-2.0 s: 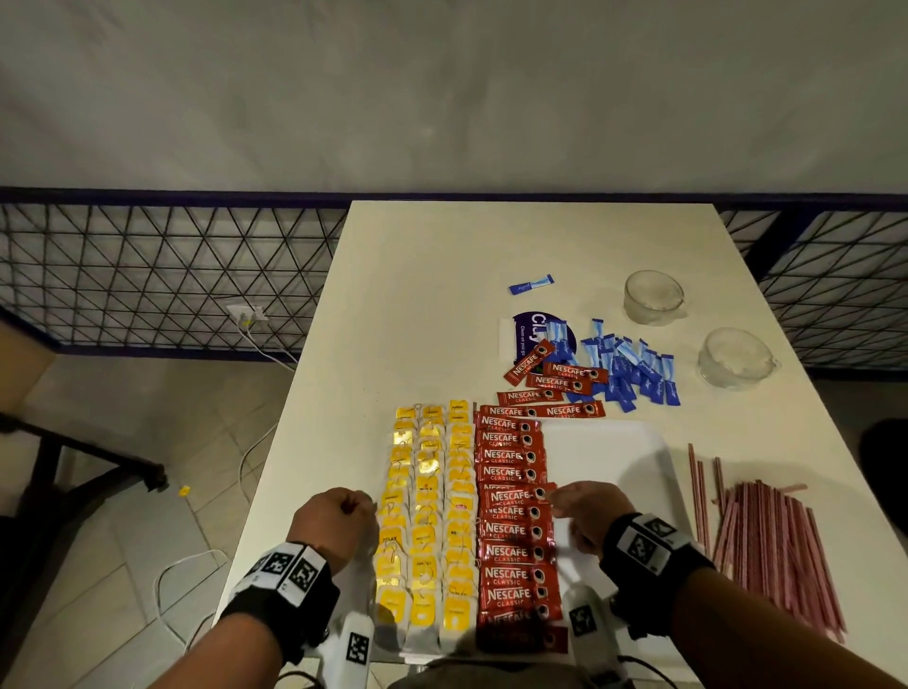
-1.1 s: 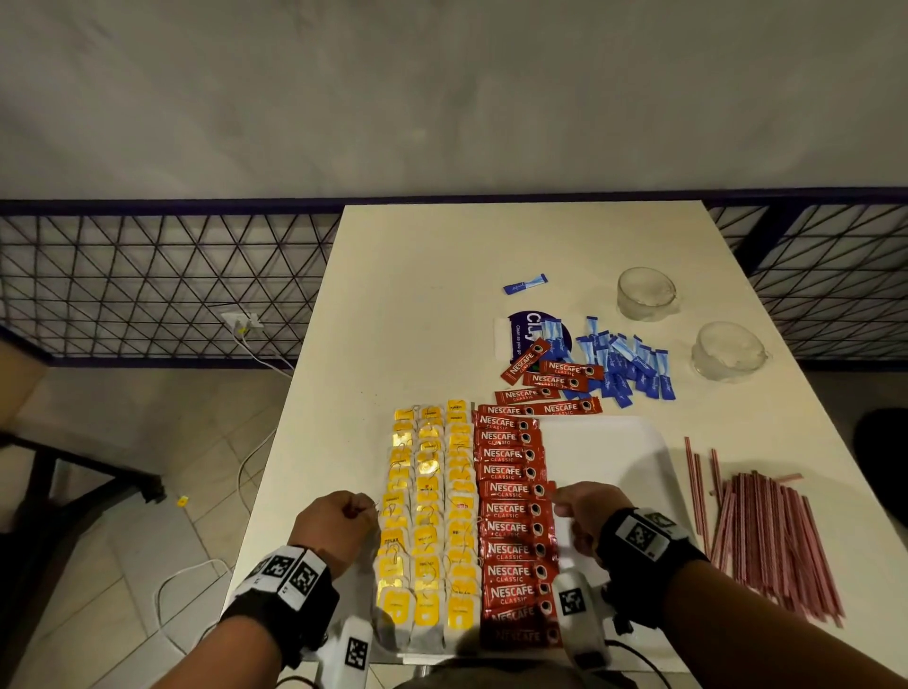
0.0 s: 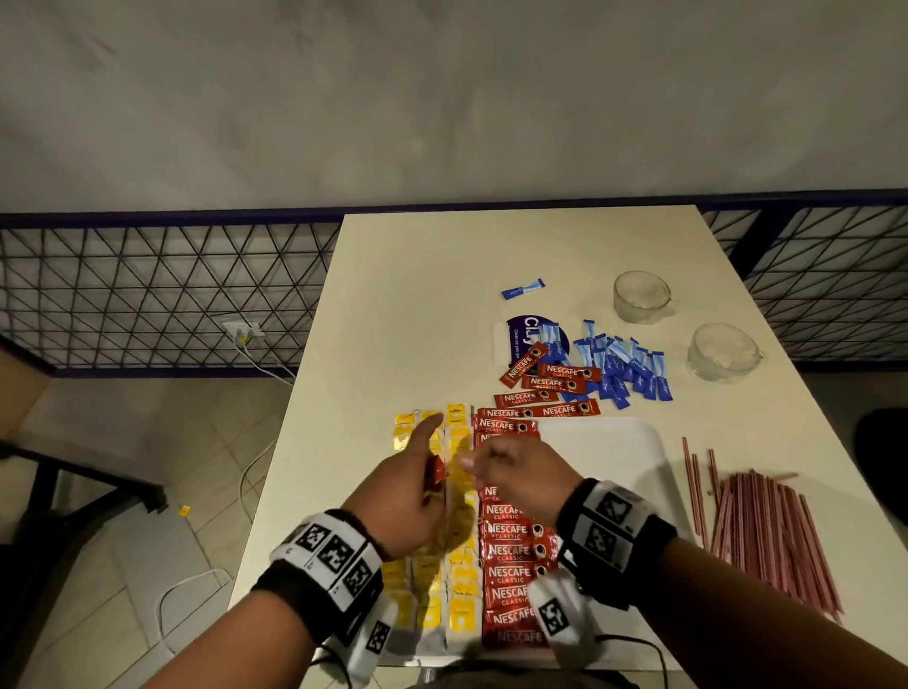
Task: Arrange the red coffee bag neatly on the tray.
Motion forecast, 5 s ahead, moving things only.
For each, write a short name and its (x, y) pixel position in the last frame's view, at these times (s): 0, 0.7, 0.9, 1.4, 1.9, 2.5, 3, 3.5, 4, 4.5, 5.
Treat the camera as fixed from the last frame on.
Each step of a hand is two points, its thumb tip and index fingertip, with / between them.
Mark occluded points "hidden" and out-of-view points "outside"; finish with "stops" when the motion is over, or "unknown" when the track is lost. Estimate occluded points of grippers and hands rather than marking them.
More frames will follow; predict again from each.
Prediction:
red Nescafe sachet: (437, 470) (482, 456) (505, 467) (517, 512) stops
left hand: (437, 492)/(441, 410) (441, 461)/(443, 467) (412, 454)/(415, 467) (368, 522)/(366, 529) (375, 526)/(377, 528) (374, 530)/(378, 539) (397, 444)/(387, 450) unknown
right hand: (458, 458)/(465, 476) (517, 444)/(517, 449) (542, 460)/(540, 471) (550, 529)/(547, 524) (538, 503)/(552, 516) (538, 505)/(552, 512) (574, 485)/(585, 498) unknown

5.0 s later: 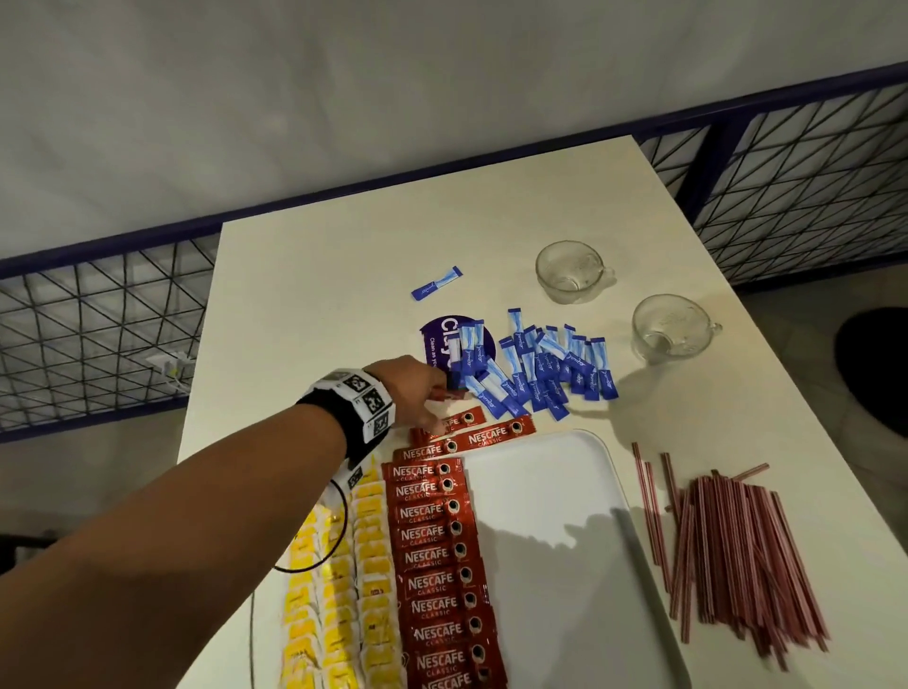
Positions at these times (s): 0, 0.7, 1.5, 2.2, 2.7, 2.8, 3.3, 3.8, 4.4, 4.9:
bunch of red Nescafe sachets: hidden hidden hidden hidden hidden (422, 447) (298, 556) (337, 572) (280, 496) (283, 569)
red Nescafe sachet: hidden hidden hidden hidden hidden hidden (387, 584) (440, 557) (396, 497) (438, 570)

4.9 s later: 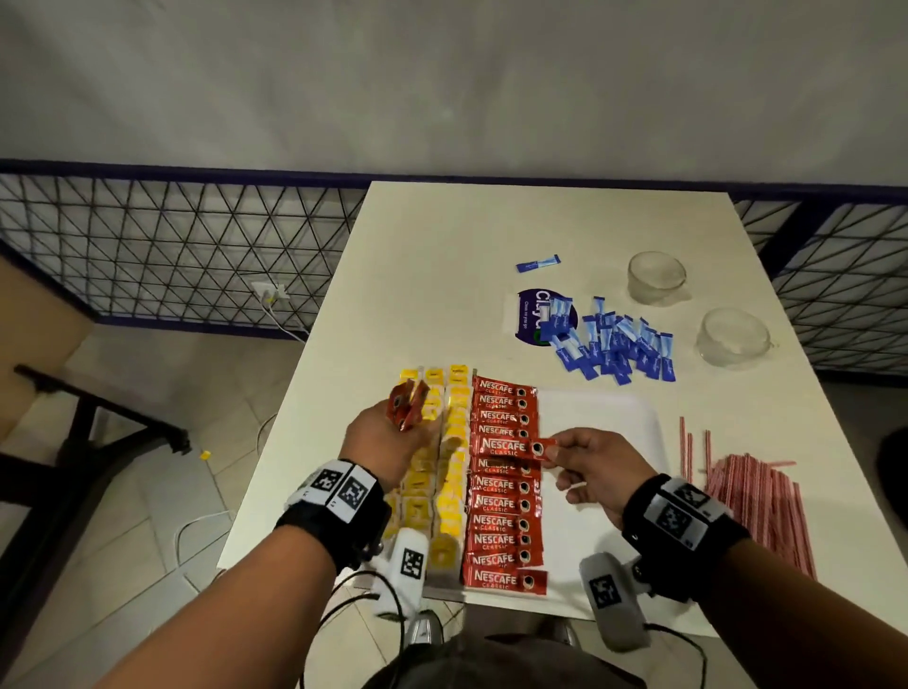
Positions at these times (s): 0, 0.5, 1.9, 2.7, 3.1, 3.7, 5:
bunch of red Nescafe sachets: (407, 405) (344, 462) (424, 430) (427, 400) (394, 423) (344, 474) (425, 448)
red Nescafe sachet: (514, 448) (503, 490) stops
red Nescafe sachet: hidden hidden (487, 427) (501, 429) (507, 466) (503, 509) (504, 507)
left hand: (437, 419)/(420, 425) (369, 478)/(360, 479) (463, 444)/(460, 465) (456, 419)/(457, 406) (426, 437)/(421, 434) (370, 486)/(366, 489) (474, 465)/(468, 477)
right hand: (547, 452)/(545, 452) (541, 504)/(537, 501) (508, 412)/(514, 424) (530, 420)/(533, 416) (544, 462)/(543, 463) (536, 512)/(535, 515) (489, 425)/(490, 430)

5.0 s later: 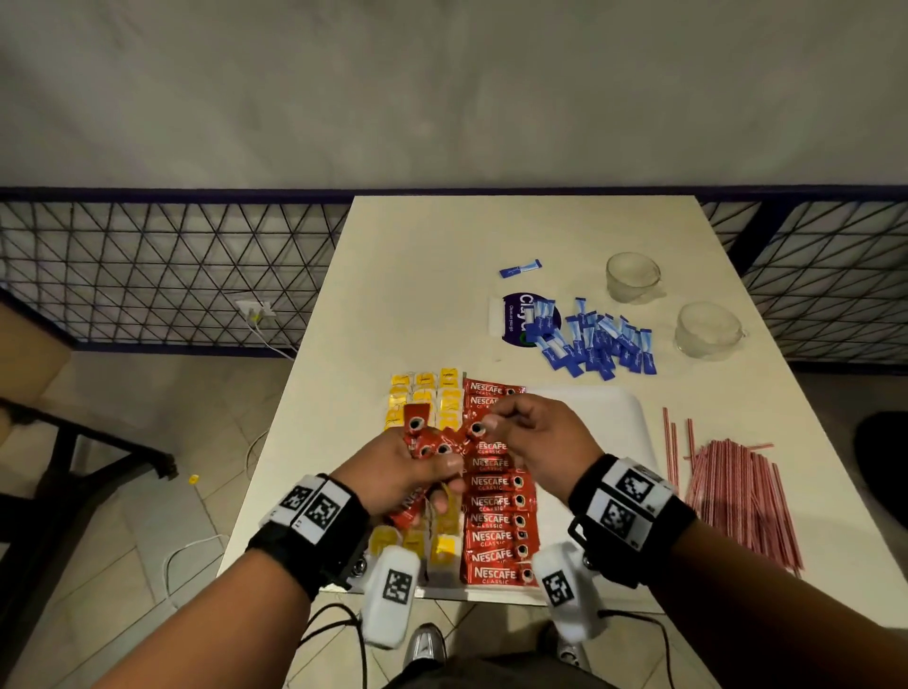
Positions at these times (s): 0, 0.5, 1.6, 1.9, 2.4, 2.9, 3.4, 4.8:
bunch of red Nescafe sachets: (421, 443) (425, 435) (337, 485) (337, 483) (413, 461) (416, 435) (420, 451) (337, 502)
red Nescafe sachet: (465, 438) (492, 447) (500, 518) stops
red Nescafe sachet: hidden hidden hidden hidden hidden (486, 448) (498, 475) (501, 540)
left hand: (470, 456)/(465, 469) (462, 435)/(461, 457) (364, 489)/(363, 519) (367, 489)/(363, 522) (444, 476)/(434, 500) (456, 451)/(455, 463) (458, 463)/(453, 490) (360, 514)/(355, 527)
right hand: (482, 419)/(484, 423) (523, 442)/(522, 447) (526, 520)/(533, 528) (525, 521)/(534, 529) (484, 451)/(485, 459) (515, 433)/(512, 442) (533, 467)/(528, 476) (538, 538)/(539, 547)

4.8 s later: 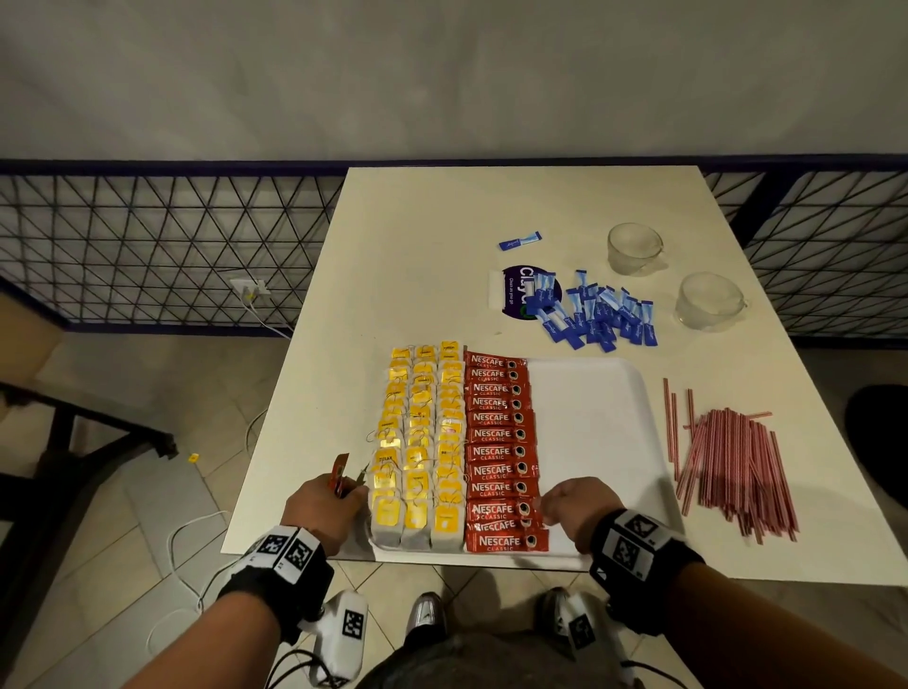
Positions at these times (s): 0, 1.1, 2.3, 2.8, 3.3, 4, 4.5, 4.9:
bunch of red Nescafe sachets: (339, 475) (337, 475) (424, 438) (428, 437) (348, 484) (339, 497) hidden hidden
red Nescafe sachet: hidden hidden hidden (482, 439) (505, 517) (502, 509) (502, 508) hidden
left hand: (363, 486)/(357, 498) (362, 486)/(357, 499) (464, 456)/(461, 438) (464, 434)/(459, 445) (373, 475)/(372, 489) (364, 497)/(364, 511) (367, 491)/(389, 481) (480, 495)/(488, 496)
right hand: (539, 506)/(540, 514) (525, 519)/(541, 538) (469, 437)/(470, 434) (510, 428)/(512, 434) (531, 513)/(537, 515) (522, 520)/(541, 515) (508, 472)/(524, 477) (498, 464)/(502, 463)

